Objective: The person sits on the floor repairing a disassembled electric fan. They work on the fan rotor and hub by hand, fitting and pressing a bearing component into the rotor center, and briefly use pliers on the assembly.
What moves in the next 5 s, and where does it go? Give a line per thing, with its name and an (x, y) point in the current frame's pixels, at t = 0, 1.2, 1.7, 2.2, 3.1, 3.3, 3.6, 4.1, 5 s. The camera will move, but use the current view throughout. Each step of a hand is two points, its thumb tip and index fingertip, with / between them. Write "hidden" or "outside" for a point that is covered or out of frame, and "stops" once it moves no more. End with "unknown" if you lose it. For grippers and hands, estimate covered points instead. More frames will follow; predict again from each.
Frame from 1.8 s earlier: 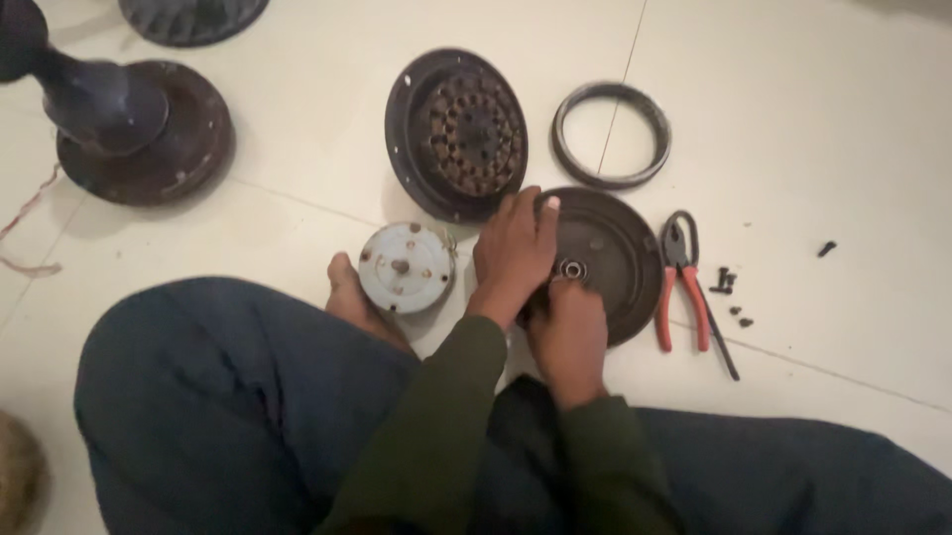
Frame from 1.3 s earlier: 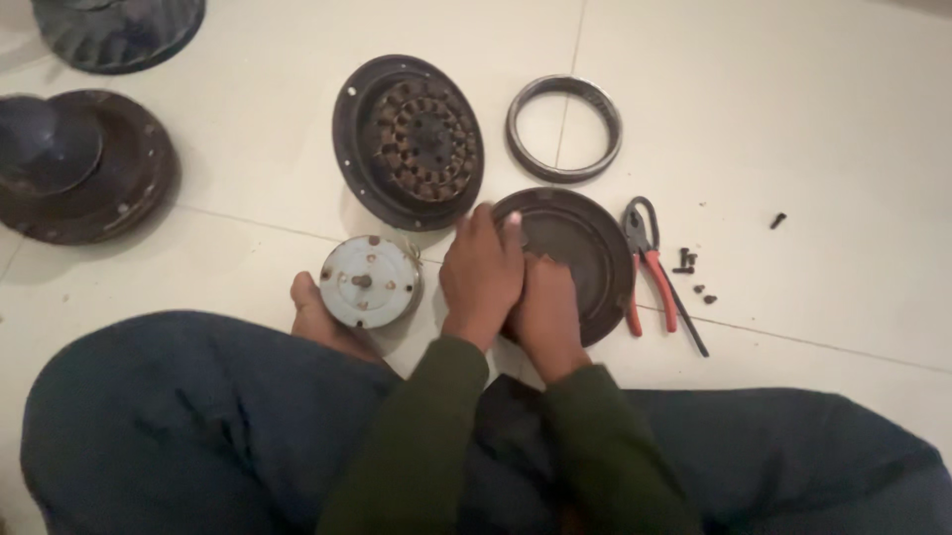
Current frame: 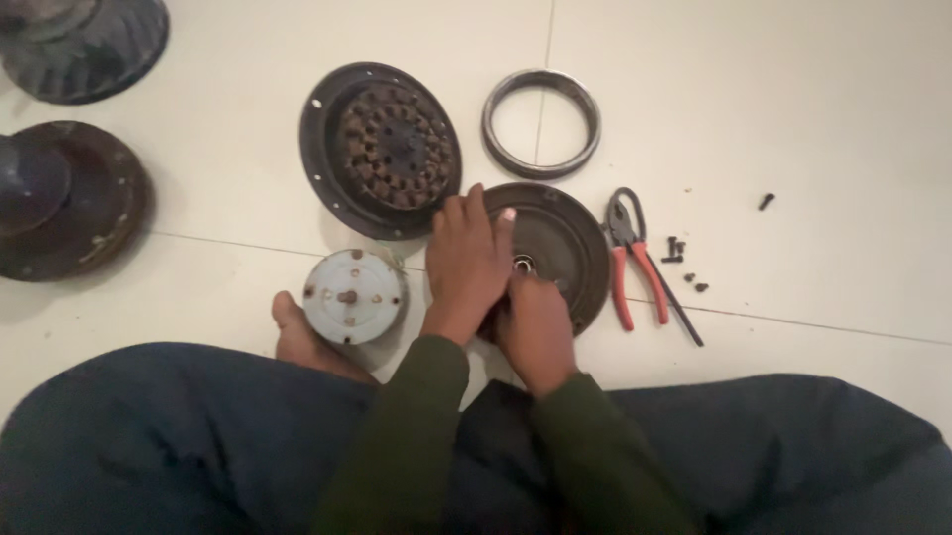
dark round fan motor cover with bearing: (530, 265) (537, 254) (532, 244) (545, 281) (551, 284) (549, 280) (547, 289) (552, 280) (559, 271)
left hand: (507, 215)/(476, 188) (487, 248)/(452, 249) (480, 238)/(444, 244) (491, 229)/(471, 233) (506, 240)/(479, 235) (495, 247)/(462, 252) (508, 248)/(472, 254) (503, 258)/(468, 245) (508, 249)/(478, 242)
right hand: (496, 287)/(493, 279) (497, 265)/(500, 265) (505, 278)/(507, 279) (501, 284)/(502, 283) (496, 291)/(500, 287) (500, 287)/(506, 287) (502, 281)/(510, 283) (509, 277)/(510, 277) (512, 278)/(515, 281)

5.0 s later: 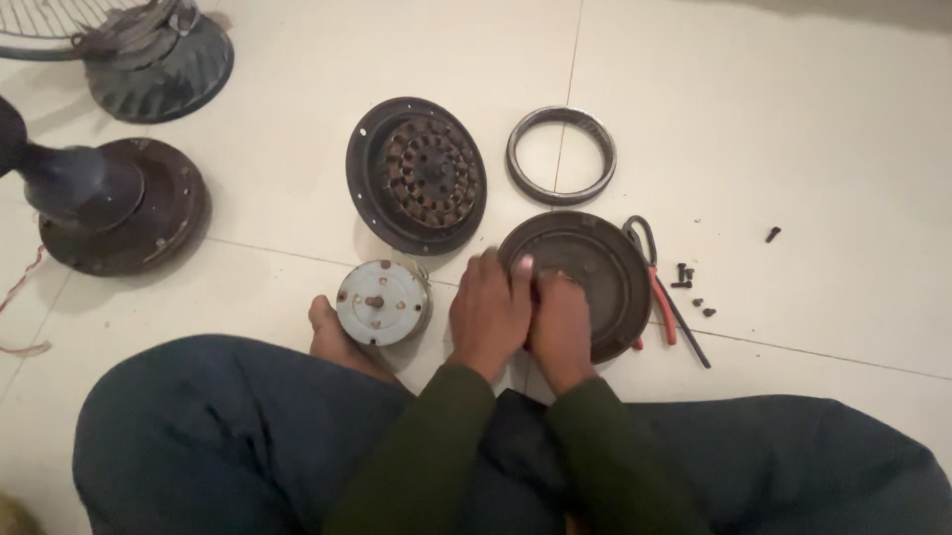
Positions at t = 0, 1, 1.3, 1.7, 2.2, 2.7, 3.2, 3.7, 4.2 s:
dark round fan motor cover with bearing: (573, 288) (570, 286) (566, 283) (559, 274) (565, 285) stops
left hand: (527, 266)/(499, 259) (533, 238)/(499, 215) (516, 271)/(482, 257) (519, 286)/(481, 263) (509, 265)/(486, 259) (512, 282)/(483, 286) (520, 284)/(479, 263) (526, 270)/(493, 246) (524, 248)/(493, 226)
right hand: (529, 293)/(532, 297) (527, 315)/(530, 304) (526, 297)/(530, 299) (527, 300)/(529, 305) (522, 287)/(525, 290) (523, 293)/(526, 294) (517, 295)/(521, 298) (511, 306)/(516, 301) (522, 324)/(527, 312)

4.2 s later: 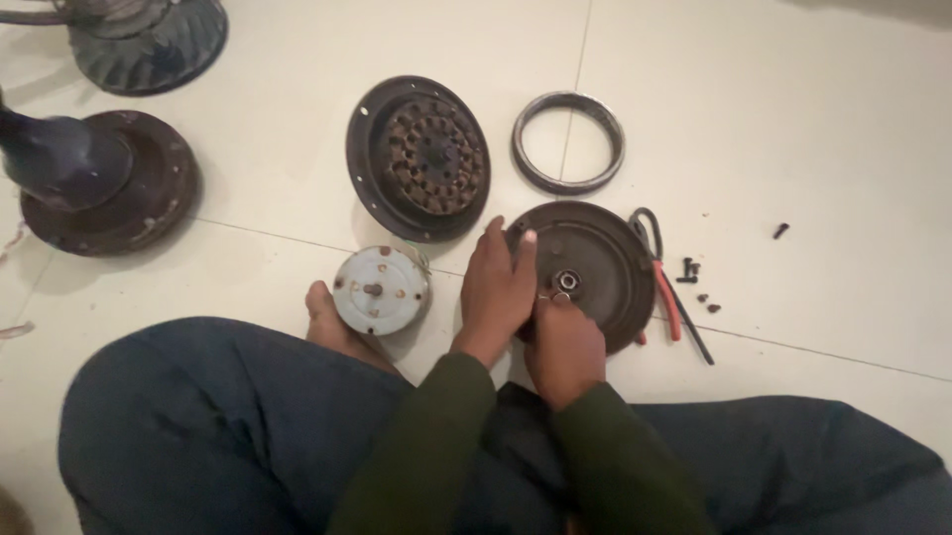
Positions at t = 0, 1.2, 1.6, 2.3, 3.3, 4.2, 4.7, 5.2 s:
dark round fan motor cover with bearing: (576, 279) (586, 284) (580, 286) (583, 295) (575, 304) (575, 301) (575, 290) (571, 285)
left hand: (531, 237)/(498, 214) (521, 270)/(499, 264) (523, 275)/(497, 257) (539, 236)/(521, 223) (521, 271)/(504, 272) (529, 290)/(491, 272) (520, 293)/(491, 292) (520, 264)/(494, 240)
right hand: (525, 316)/(530, 304) (536, 283)/(541, 276) (528, 291)/(537, 285) (523, 308)/(531, 299) (530, 292)/(532, 290) (526, 287)/(532, 286) (532, 289)/(529, 285) (526, 281)/(531, 284)

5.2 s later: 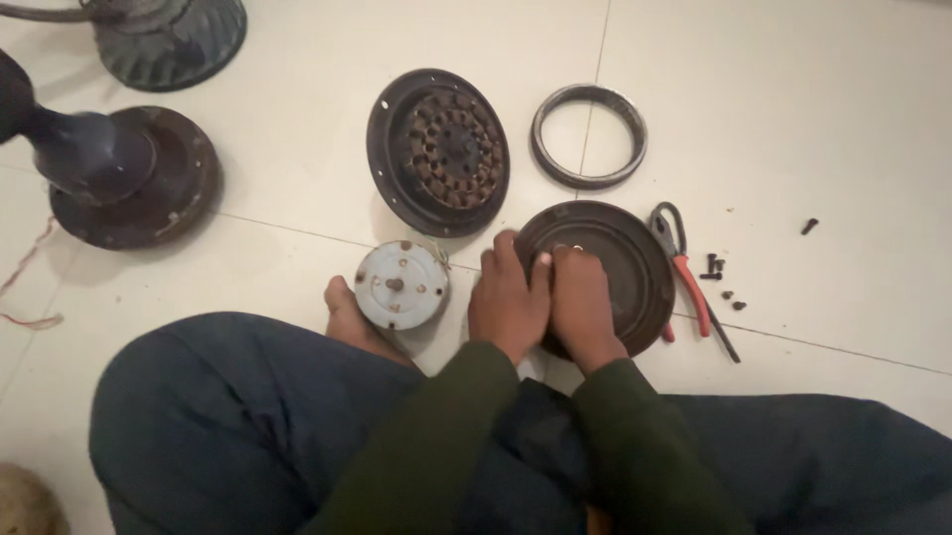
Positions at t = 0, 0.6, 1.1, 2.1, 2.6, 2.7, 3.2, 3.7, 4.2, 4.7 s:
dark round fan motor cover with bearing: (593, 281) (587, 274) (591, 282) (587, 279) (581, 277) (582, 276) (578, 270) (571, 265) (570, 267) (567, 279)
left hand: (542, 258)/(515, 234) (536, 225)/(516, 211) (549, 218)/(529, 196) (541, 245)/(527, 214) (538, 250)/(520, 227) (535, 247)/(508, 223) (537, 231)/(502, 199) (544, 240)/(510, 202) (531, 251)/(480, 218) (519, 252)/(483, 251)
right hand: (547, 276)/(552, 279) (541, 303)/(538, 298) (533, 301)/(539, 289) (537, 274)/(536, 267) (528, 278)/(535, 274) (523, 287)/(526, 280) (525, 303)/(530, 283) (532, 294)/(537, 283) (533, 295)/(538, 290) (533, 287)/(540, 291)

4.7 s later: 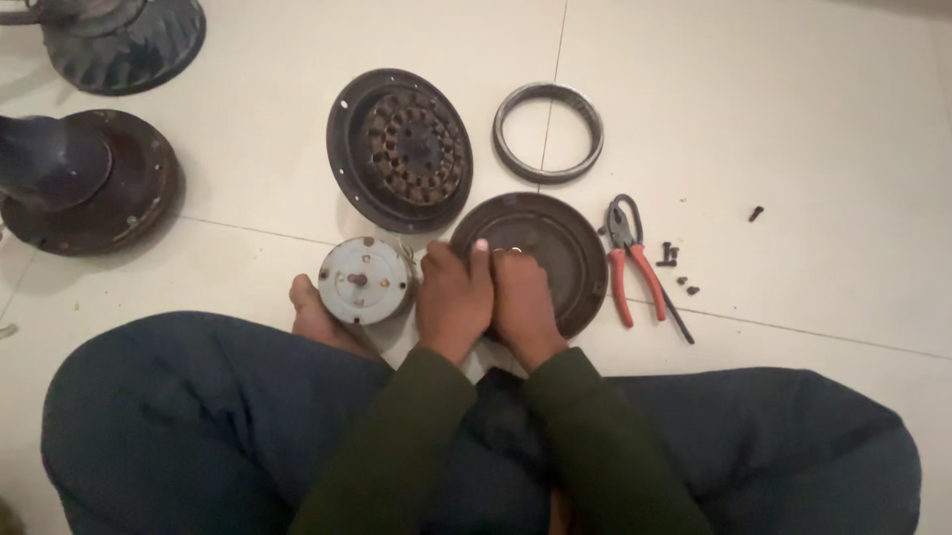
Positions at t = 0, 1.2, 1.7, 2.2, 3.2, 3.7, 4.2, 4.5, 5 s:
dark round fan motor cover with bearing: (528, 269) (549, 282) (545, 263) (554, 268) (557, 267) (560, 276) (558, 281) (558, 288) (554, 295)
left hand: (481, 245)/(447, 245) (503, 219)/(495, 213) (476, 227)/(450, 237) (487, 252)/(460, 274) (494, 223)/(484, 223) (506, 213)/(500, 211) (505, 214)/(506, 222) (496, 233)/(482, 245) (507, 249)/(492, 242)
right hand: (495, 278)/(502, 281) (490, 276)/(493, 271) (490, 283)/(496, 278) (505, 257)/(513, 258) (505, 261)/(514, 261) (497, 279)/(505, 271) (494, 286)/(503, 272) (500, 287)/(506, 280) (552, 291)/(545, 280)

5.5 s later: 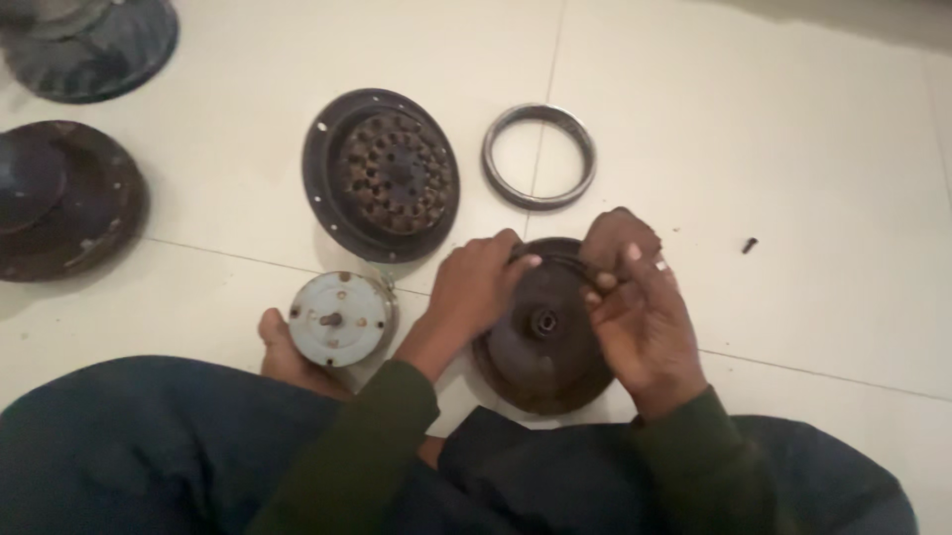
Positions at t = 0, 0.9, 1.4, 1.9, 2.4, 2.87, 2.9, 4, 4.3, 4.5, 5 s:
dark round fan motor cover with bearing: (547, 324) (535, 312) (522, 302) (522, 288) (523, 288) (521, 293) (521, 294) (527, 297) (535, 297) (529, 300) (527, 302)
small brown rag: (617, 242) (586, 291) (529, 351) (574, 284) (545, 317) (505, 354) (498, 351) (490, 353) (534, 321) (564, 299) (570, 305)
left hand: (534, 260)/(514, 255) (518, 245)/(500, 241) (513, 234)/(490, 234) (516, 221)/(494, 217) (516, 222)/(497, 219) (512, 226)/(491, 225) stops
right hand: (633, 251)/(637, 243) (575, 319)/(559, 304) (545, 347)/(537, 338) (553, 310)/(542, 292) (557, 329)/(555, 325) (530, 343)/(528, 333) (519, 347)/(514, 337) (513, 352)/(514, 345) (534, 344)/(557, 340) (536, 320)/(540, 317) (551, 334)/(566, 324)

